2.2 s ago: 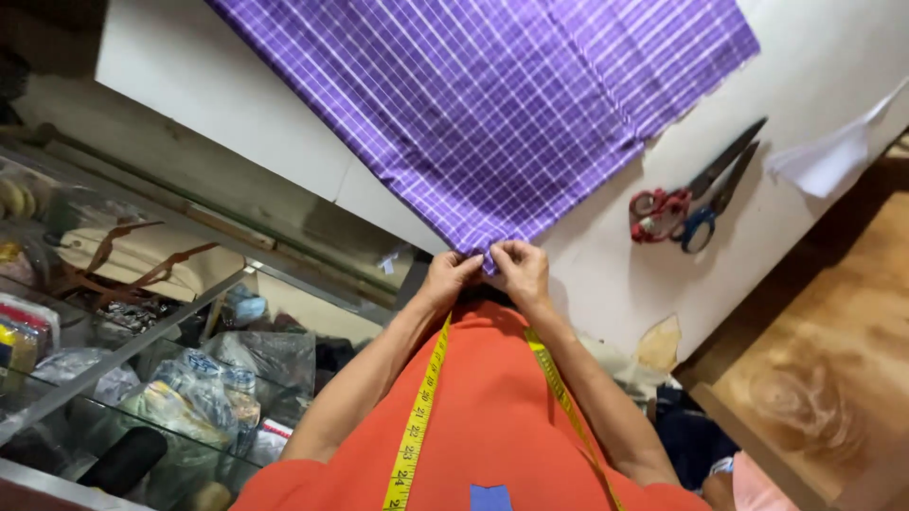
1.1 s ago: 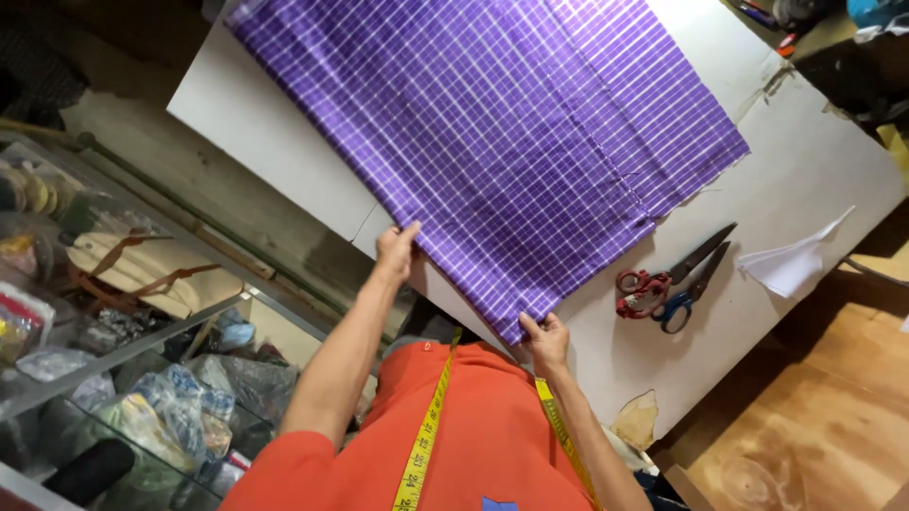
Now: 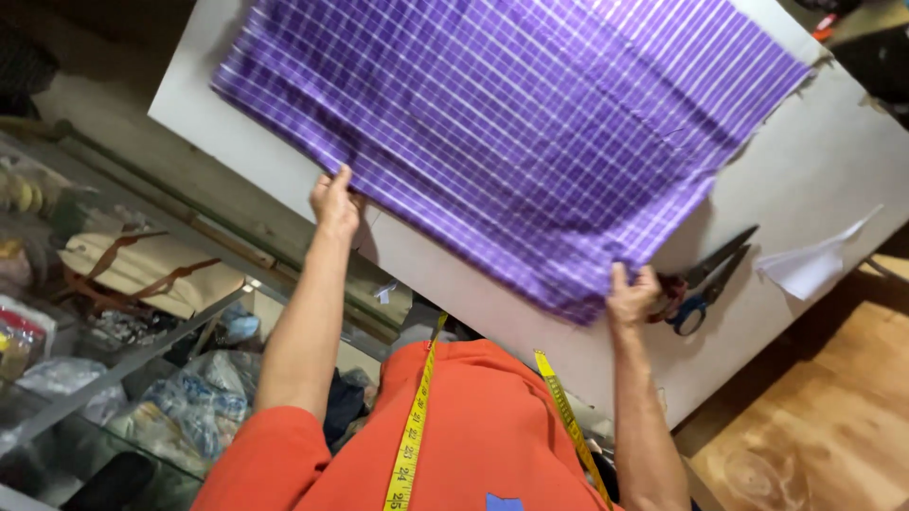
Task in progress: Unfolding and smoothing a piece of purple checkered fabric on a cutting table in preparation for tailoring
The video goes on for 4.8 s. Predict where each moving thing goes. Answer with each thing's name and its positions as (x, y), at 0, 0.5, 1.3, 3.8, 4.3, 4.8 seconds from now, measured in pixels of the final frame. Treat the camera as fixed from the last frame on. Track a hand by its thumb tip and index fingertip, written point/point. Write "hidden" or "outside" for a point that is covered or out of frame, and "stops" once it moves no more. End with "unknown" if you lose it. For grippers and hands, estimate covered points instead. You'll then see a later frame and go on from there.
purple checkered fabric: (518, 121) (560, 133) (556, 151) (527, 93) stops
left hand: (338, 164)/(334, 166) (318, 170)/(310, 179) (315, 191)/(304, 194) (478, 235)/(472, 246) stops
right hand: (616, 261)/(624, 264) (730, 238)/(733, 250) (669, 309)/(689, 305) unknown

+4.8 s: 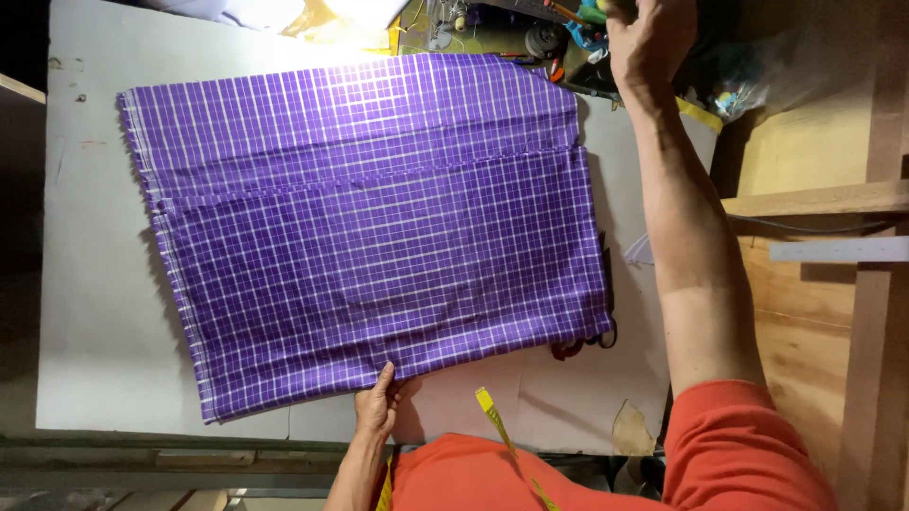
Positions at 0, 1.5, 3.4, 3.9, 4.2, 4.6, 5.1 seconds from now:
purple checkered fabric: (369, 230) (364, 231) (365, 228) (363, 226) (364, 231) (383, 248) (399, 288)

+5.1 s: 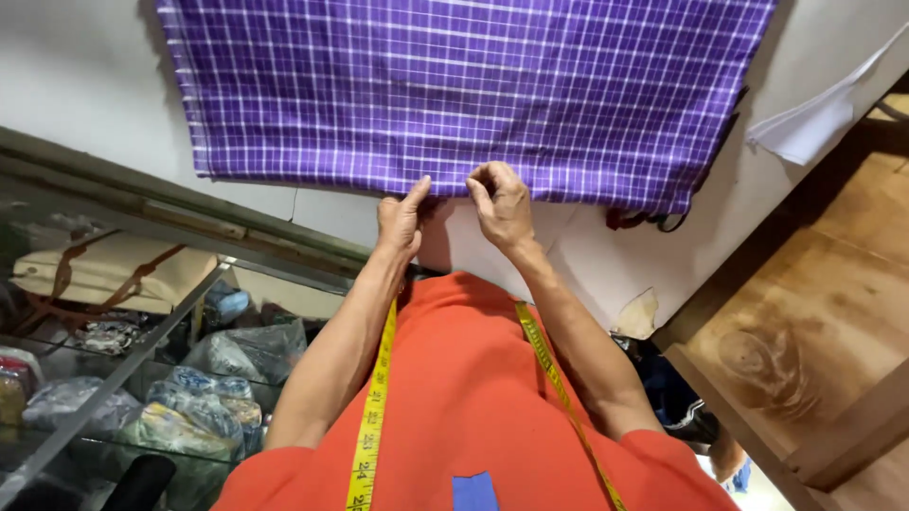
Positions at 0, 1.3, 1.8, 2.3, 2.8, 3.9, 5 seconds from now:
purple checkered fabric: (454, 78) (451, 86) (452, 88) (454, 96) (466, 59) (462, 34) (418, 44)
blue-handled scissors: (672, 219) (672, 219) (672, 219) (672, 219) hidden (622, 255) (599, 263)
left hand: (431, 180)/(424, 185) (441, 183)/(440, 193) (443, 183)/(441, 192) (361, 173)/(361, 172) (218, 154)/(216, 159) (219, 174)/(203, 159) (210, 171)/(218, 171)
right hand: (471, 177)/(471, 176) (455, 180)/(457, 180) (448, 180)/(451, 176) (481, 220)/(506, 175) (647, 221)/(660, 208) (603, 247)/(634, 262) (586, 246)/(596, 255)

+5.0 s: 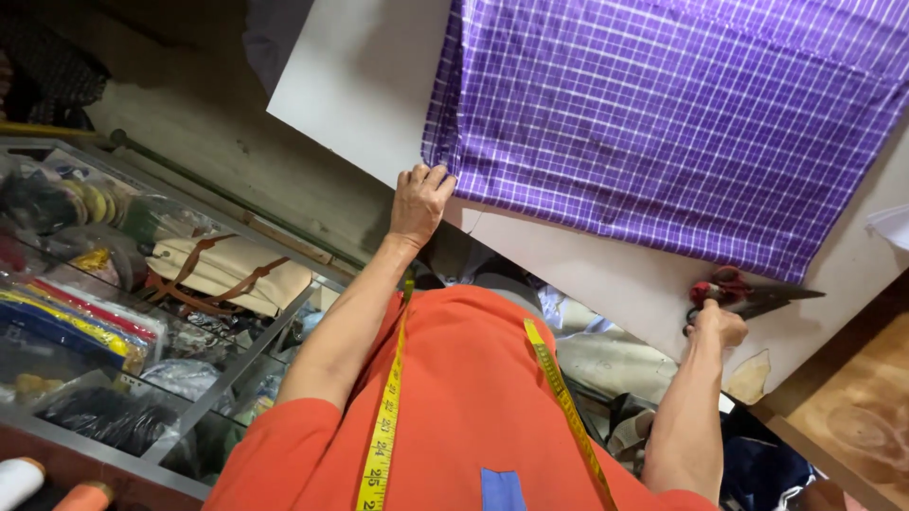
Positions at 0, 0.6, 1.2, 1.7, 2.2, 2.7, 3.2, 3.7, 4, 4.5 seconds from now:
purple checkered fabric: (660, 114) (658, 124) (591, 103) (595, 96) (584, 92) (602, 121) (623, 99) (611, 86) stops
red-handled scissors: (747, 292) (747, 292) (747, 292) (747, 292) (747, 299) (751, 298) (749, 322) (673, 318) (645, 310) (646, 317)
blue-handled scissors: (739, 311) (734, 316) (801, 332) stops
left hand: (443, 183)/(449, 184) (448, 176)/(427, 174) (446, 174)/(434, 168) (437, 174)/(426, 172) (430, 165)/(420, 164) stops
right hand: (704, 303)/(711, 313) (710, 312)/(707, 319) (702, 339)/(704, 345) (709, 302)/(721, 315) (735, 308)/(746, 316) (722, 285)/(750, 301) (738, 303)/(737, 314) (656, 315)/(657, 324) (622, 309)/(625, 315) (618, 313)/(621, 321)

